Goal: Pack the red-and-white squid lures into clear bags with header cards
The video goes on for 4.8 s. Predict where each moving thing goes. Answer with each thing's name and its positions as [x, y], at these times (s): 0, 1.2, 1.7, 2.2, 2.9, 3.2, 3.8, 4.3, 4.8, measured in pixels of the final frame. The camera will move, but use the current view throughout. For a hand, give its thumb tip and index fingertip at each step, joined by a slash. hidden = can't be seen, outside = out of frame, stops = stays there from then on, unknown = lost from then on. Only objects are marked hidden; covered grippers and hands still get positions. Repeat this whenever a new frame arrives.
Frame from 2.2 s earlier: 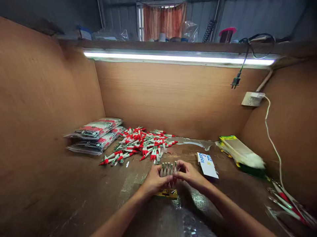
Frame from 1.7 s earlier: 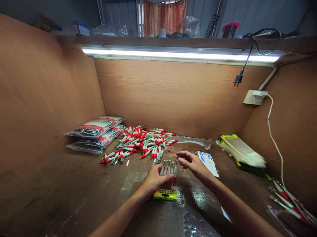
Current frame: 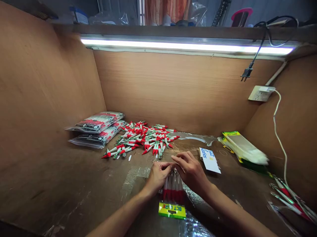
filled lure bag with yellow header card: [172, 194] [173, 192] [178, 192] [179, 203] [177, 211] [177, 211] [176, 215] [175, 220] [175, 217]
left hand: [175, 165]/[179, 165] [171, 165]/[174, 161] [177, 166]/[178, 161] [177, 174]/[176, 174] [176, 180]/[177, 179] [175, 180]/[176, 180] [177, 195]/[177, 188] [172, 211]/[179, 191] [168, 196]/[166, 183]
right hand: [177, 163]/[172, 157] [202, 140]/[199, 143] [212, 171]/[207, 166] [186, 178]/[186, 182] [187, 183]/[184, 185] [186, 183]/[183, 184] [189, 189]/[183, 189] [199, 207]/[182, 193] [192, 199]/[189, 188]

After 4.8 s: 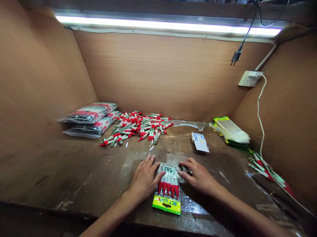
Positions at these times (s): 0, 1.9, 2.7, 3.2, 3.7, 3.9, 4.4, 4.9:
empty clear bag with yellow header card: [231, 128] [231, 128] [231, 128] [226, 123] [229, 121] [231, 120] [229, 123] [219, 154]
white cardboard holder with blue lettering: [200, 143] [200, 143] [200, 143] [200, 143] [200, 143] [200, 143] [200, 143] [189, 142]
left hand: [162, 173]/[160, 164] [135, 171]/[141, 162] [165, 164]/[168, 165] [163, 161]/[166, 162] [162, 161]/[165, 162] [162, 161]/[165, 162] [162, 161]/[165, 162] [165, 165]/[169, 148]
right hand: [182, 174]/[180, 166] [208, 133]/[207, 130] [218, 127]/[216, 126] [220, 121]/[224, 121] unknown

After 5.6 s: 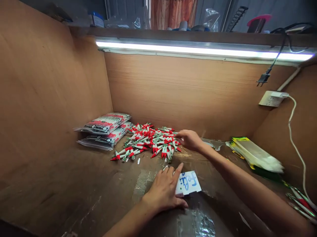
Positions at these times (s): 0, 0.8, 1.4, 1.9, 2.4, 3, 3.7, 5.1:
white cardboard holder with blue lettering: [186, 184] [180, 191] [183, 187] [184, 187] [186, 186] [185, 188] [185, 188] [180, 173]
red-and-white squid lure: hidden [135, 130] [196, 147] [194, 147] [193, 151] [182, 169] [183, 169] hidden
left hand: [187, 209]/[183, 165] [181, 210]/[177, 170] [178, 200]/[178, 171] [177, 199]/[179, 170] [185, 192]/[183, 166] [186, 173]/[189, 173] [183, 171]/[188, 174] [181, 187]/[177, 162]
right hand: [178, 137]/[175, 138] [135, 130]/[138, 134] [204, 153]/[202, 151] [203, 151]/[198, 156] [202, 156]/[198, 160] [191, 176]/[188, 183] [191, 176]/[187, 182] [190, 179]/[188, 181]

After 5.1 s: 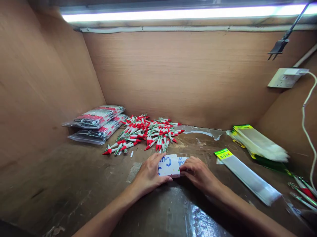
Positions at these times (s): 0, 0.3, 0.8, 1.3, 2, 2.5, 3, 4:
white cardboard holder with blue lettering: [171, 167] [170, 170] [175, 180] [169, 182] [166, 184] [170, 183] [177, 185] [170, 192]
red-and-white squid lure: hidden hidden hidden hidden hidden [167, 127] [190, 146] [169, 162]
left hand: [173, 181]/[169, 155] [173, 186]/[170, 157] [175, 196]/[172, 165] [176, 197]/[172, 165] [174, 199]/[173, 166] [172, 197]/[172, 164] [174, 188]/[173, 160] [168, 161]/[169, 160]
right hand: [183, 172]/[180, 175] [185, 173]/[182, 175] [136, 128]/[136, 128] [127, 131]/[125, 130] [122, 130]/[125, 128] [165, 130]/[170, 133] [191, 147]/[188, 147] [172, 170]/[172, 164]

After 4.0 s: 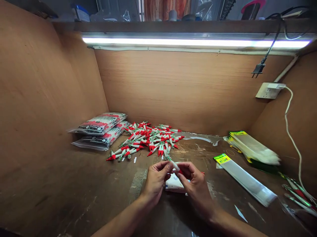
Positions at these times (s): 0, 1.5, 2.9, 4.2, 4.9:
white cardboard holder with blue lettering: [176, 184] [176, 184] [176, 184] [185, 171] [190, 164]
red-and-white squid lure: [174, 165] [170, 165] [195, 142] [184, 148] [213, 127]
left hand: [173, 164]/[174, 163] [168, 158]/[169, 161] [171, 180]/[180, 178] [176, 182]/[176, 158] [176, 177]/[173, 151]
right hand: [177, 172]/[177, 166] [234, 181]/[219, 160] [197, 151]/[193, 148] [190, 155]/[188, 155] [226, 132]/[218, 130]

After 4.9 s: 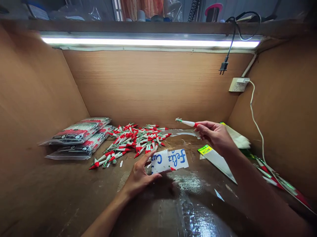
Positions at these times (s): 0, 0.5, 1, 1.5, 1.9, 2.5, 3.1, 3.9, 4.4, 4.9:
white cardboard holder with blue lettering: [168, 161] [166, 156] [164, 157] [161, 155] [160, 161] [160, 157] [161, 157] [163, 159] [162, 160] [168, 187]
red-and-white squid lure: [188, 123] [179, 143] [174, 146] [170, 150] [167, 159] hidden hidden hidden hidden hidden
red-and-white squid lure: [171, 188] [171, 188] [171, 188] [171, 188] [171, 188] [171, 188] [157, 195] [179, 145] [172, 140] [164, 138]
left hand: [160, 175]/[156, 151] [159, 171]/[152, 148] [159, 171]/[151, 148] [156, 169]/[150, 147] [157, 173]/[154, 149] [155, 170]/[151, 147] [155, 168]/[151, 147] [156, 171]/[152, 149] [154, 172]/[152, 149] [154, 202]/[163, 173]
right hand: [198, 127]/[193, 126] [186, 142]/[183, 141] [183, 141]/[184, 147] [177, 150]/[177, 150] [168, 163]/[167, 164] [173, 173]/[172, 174] [165, 197]/[165, 194] [186, 145]/[185, 148] [180, 144]/[179, 144] [177, 145]/[177, 145]

